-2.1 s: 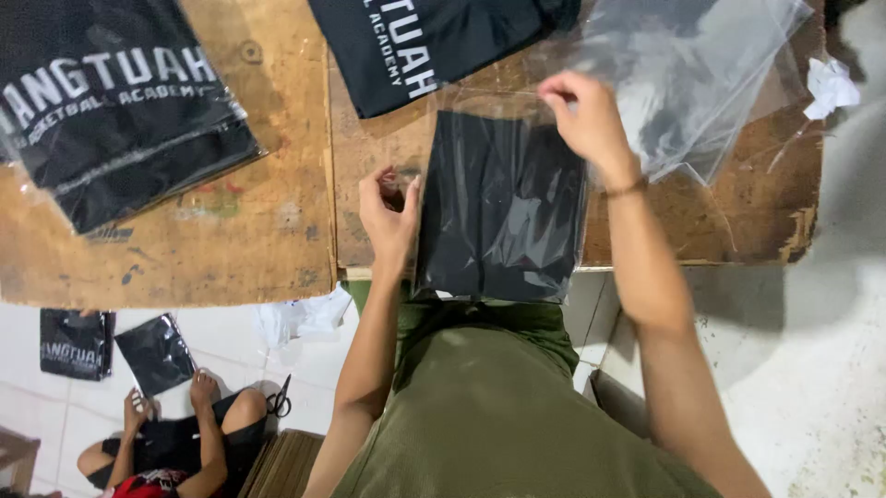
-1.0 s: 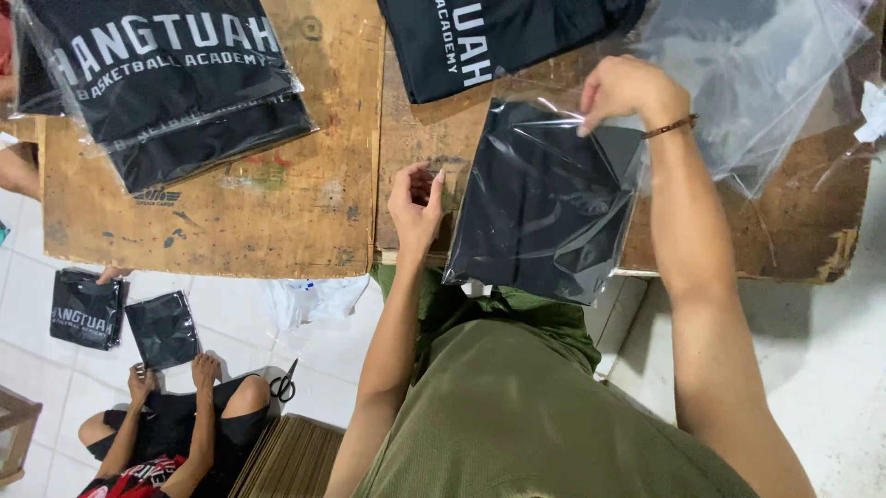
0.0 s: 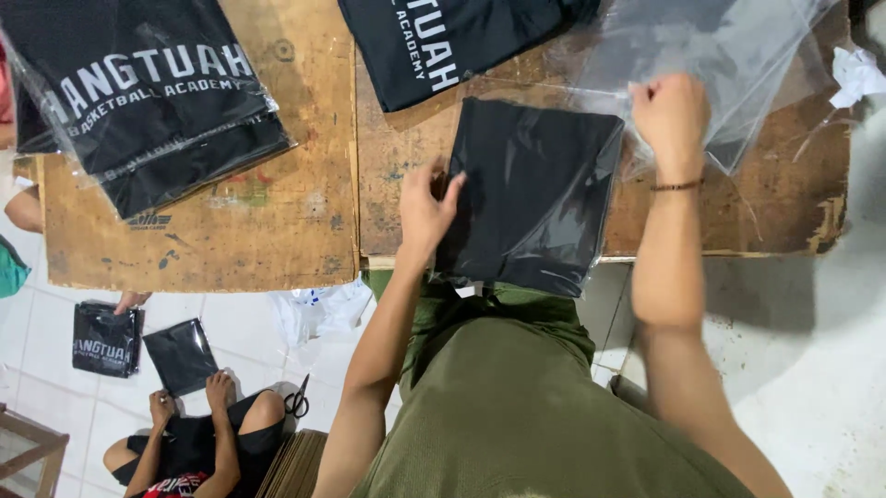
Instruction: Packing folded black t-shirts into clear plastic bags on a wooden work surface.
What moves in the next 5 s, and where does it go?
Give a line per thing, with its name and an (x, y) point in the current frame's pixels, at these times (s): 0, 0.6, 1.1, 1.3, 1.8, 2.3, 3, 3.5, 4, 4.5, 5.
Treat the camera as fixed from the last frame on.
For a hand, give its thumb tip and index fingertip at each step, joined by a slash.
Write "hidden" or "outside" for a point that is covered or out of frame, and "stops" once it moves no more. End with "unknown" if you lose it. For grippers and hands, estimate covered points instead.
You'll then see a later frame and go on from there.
left hand: (463, 176)/(446, 160) (473, 103)/(450, 96) (464, 90)/(459, 86) (463, 87)/(460, 79) (457, 87)/(458, 71) (454, 90)/(451, 76) (446, 93)/(439, 89) (453, 97)/(450, 91) (452, 88)/(453, 98) (459, 98)/(453, 101) (461, 104)/(440, 100)
right hand: (630, 93)/(643, 113) (599, 116)/(608, 107) (585, 89)/(589, 78) (486, 94)/(486, 91) (458, 80)/(461, 77) (506, 40)/(508, 46) (810, 209)/outside (611, 107)/(612, 109) (614, 112)/(617, 110) (612, 116)/(618, 117) (614, 120)/(632, 117)

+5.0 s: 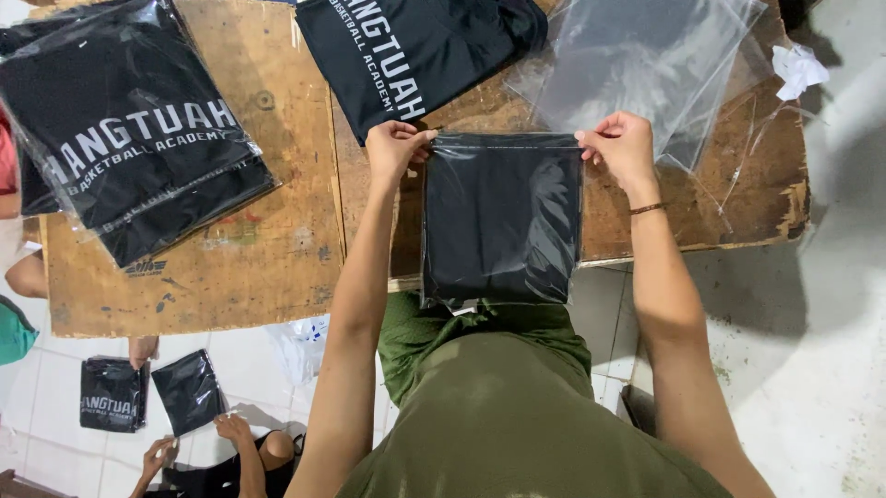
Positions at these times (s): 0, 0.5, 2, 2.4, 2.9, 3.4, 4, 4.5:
black t-shirt packed in clear bag: (501, 219) (500, 218) (494, 179) (494, 181) (496, 180) (483, 222) (318, 262) (113, 153)
left hand: (433, 133)/(415, 131) (438, 139)/(429, 137) (480, 142)/(465, 109) (472, 140)/(438, 109) (443, 221)/(427, 224) (435, 262)/(427, 250) (243, 289)/(230, 264) (73, 219)/(41, 242)
right hand: (579, 134)/(595, 130) (558, 145)/(557, 138) (484, 134)/(493, 98) (487, 134)/(496, 102) (574, 184)/(583, 179) (540, 241)/(544, 217) (364, 230)/(328, 160) (221, 171)/(220, 117)

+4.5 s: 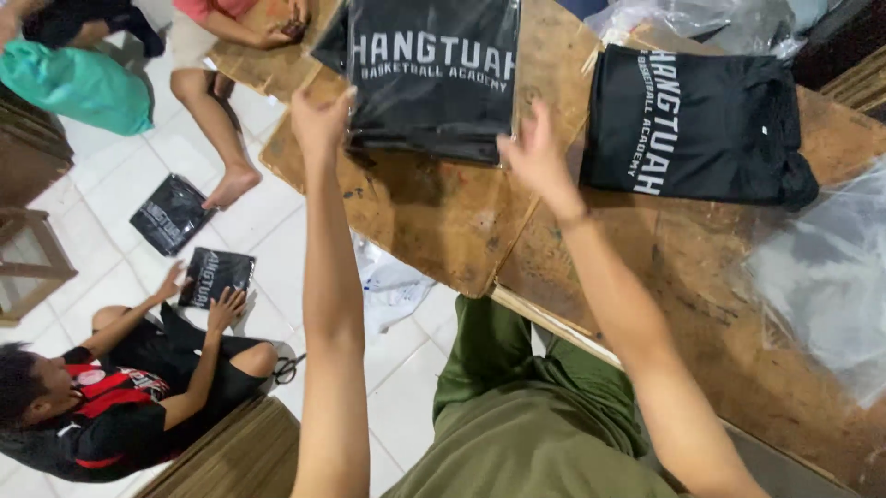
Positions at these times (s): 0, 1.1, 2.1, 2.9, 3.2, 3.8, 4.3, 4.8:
black t-shirt packed in clear bag: (432, 66) (529, 127) (422, 45) (413, 44) stops
clear plastic bag: hidden outside outside outside (885, 307) (743, 324) (691, 296) (699, 310)
left hand: (352, 89)/(309, 87) (531, 176)/(499, 153) (422, 1)/(397, 0) (543, 197)/(521, 176) (628, 290)/(622, 284) (640, 292)/(630, 280) (585, 258)/(571, 235) (643, 329)/(653, 287)
right hand: (501, 136)/(531, 96) (773, 341)/(813, 338) (784, 345)/(814, 339) (779, 346)/(791, 343) (850, 380)/(860, 378) (677, 383)/(689, 380) (730, 387)/(750, 379) (676, 395)/(691, 378)

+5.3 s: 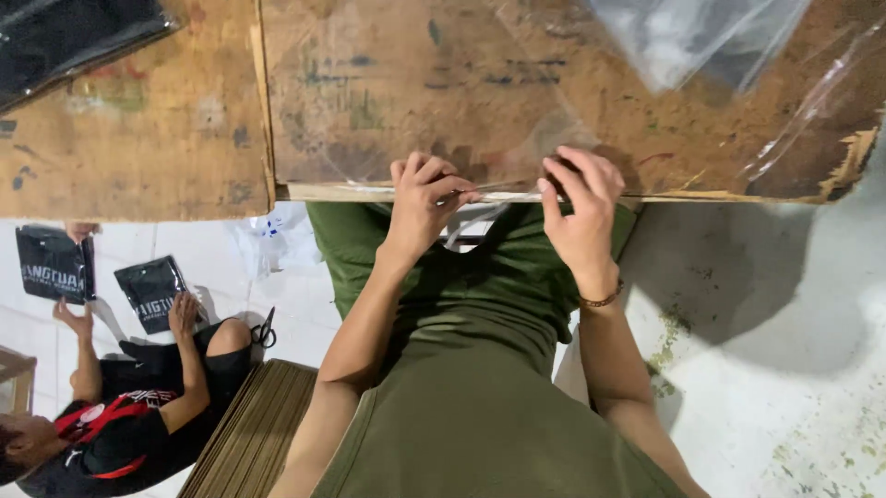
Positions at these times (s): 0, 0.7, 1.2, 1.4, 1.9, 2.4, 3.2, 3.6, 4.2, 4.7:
clear plastic bag: (436, 104) (427, 113) (477, 154) (504, 124) (418, 131) (460, 127) (507, 83) (617, 43) (587, 61) (587, 61)
left hand: (479, 196)/(473, 192) (394, 172)/(394, 170) (455, 297)/(469, 285) (428, 322)/(434, 270) (302, 143)/(308, 139) (320, 108)/(326, 112) outside/(390, 7) outside outside outside
right hand: (545, 177)/(548, 163) (496, 224)/(529, 224) (496, 114)/(451, 82) (482, 169)/(454, 30) (334, 123)/(309, 56) (348, 156)/(350, 65) (461, 212)/(512, 165) (475, 147)/(553, 68) (468, 225)/(523, 160) (404, 171)/(402, 153)

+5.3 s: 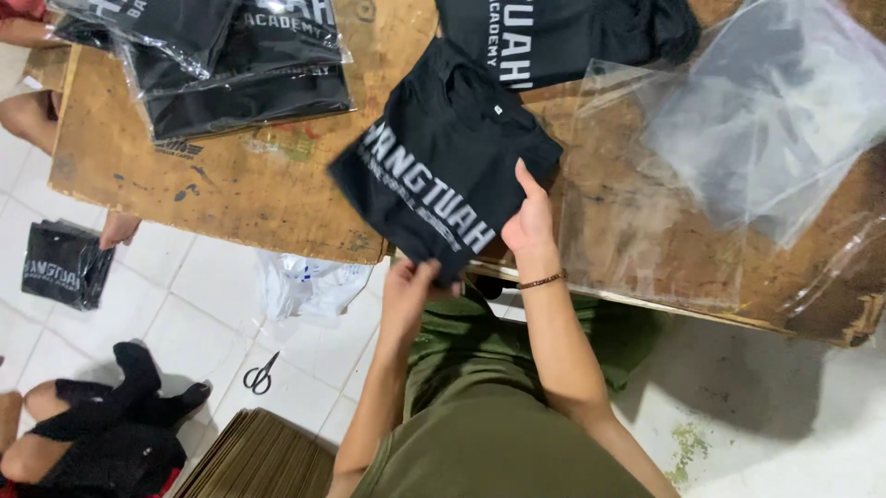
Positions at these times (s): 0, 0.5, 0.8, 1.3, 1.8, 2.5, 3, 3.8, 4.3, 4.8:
clear plastic bag: (658, 194) (658, 194) (658, 194) (658, 194) (658, 194) (658, 194) (657, 222) (681, 241) (687, 279) (704, 307)
folded black printed t-shirt: (446, 163) (450, 179) (463, 188) (542, 253) (591, 351) (705, 421) (702, 408) (642, 344) (655, 321) (680, 333)
left hand: (442, 262)/(444, 259) (437, 97)/(411, 67) (431, 113)/(440, 98) (496, 272)/(484, 240) (532, 345)/(440, 267) (651, 318)/(646, 291) (637, 281)/(628, 280) (648, 335)/(642, 333) (677, 382)/(672, 376) (731, 446)/(735, 434)
right hand: (513, 157)/(503, 154) (536, 161)/(531, 161) (544, 171)/(536, 160) (499, 291)/(479, 290) (555, 340)/(563, 301) (703, 445)/(722, 441) (722, 429)/(781, 424) (663, 334)/(672, 318) (653, 340)/(684, 313) (676, 346)/(726, 326)

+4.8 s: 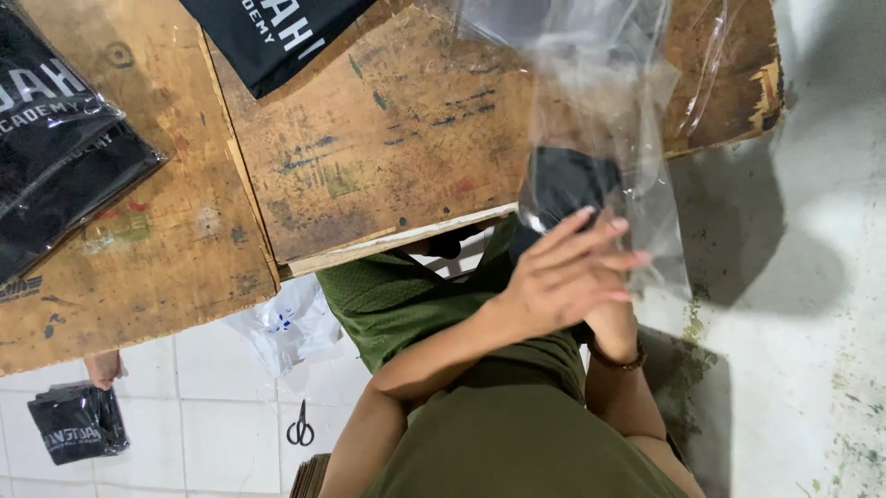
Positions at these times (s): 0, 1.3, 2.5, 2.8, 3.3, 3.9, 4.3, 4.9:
clear plastic bag: (602, 166) (571, 133) (512, 107) (523, 123) (507, 143) (465, 147) (458, 149) (459, 154)
folded black printed t-shirt: (565, 208) (564, 158) (483, 108) (472, 140) (442, 141) (363, 142) (356, 159) (366, 170)
left hand: (631, 299)/(633, 284) (500, 246)/(460, 189) (422, 325)/(360, 258) (448, 208)/(433, 182) (384, 274)/(341, 174) (255, 146)/(276, 110) (277, 166)/(296, 139) (286, 171)/(302, 144)
right hand: (579, 220)/(612, 176) (630, 185)/(645, 163) (504, 141)/(557, 95) (495, 84)/(531, 62) (478, 116)/(513, 70) (369, 132)/(352, 74) (338, 157)/(335, 102) (358, 142)/(349, 124)

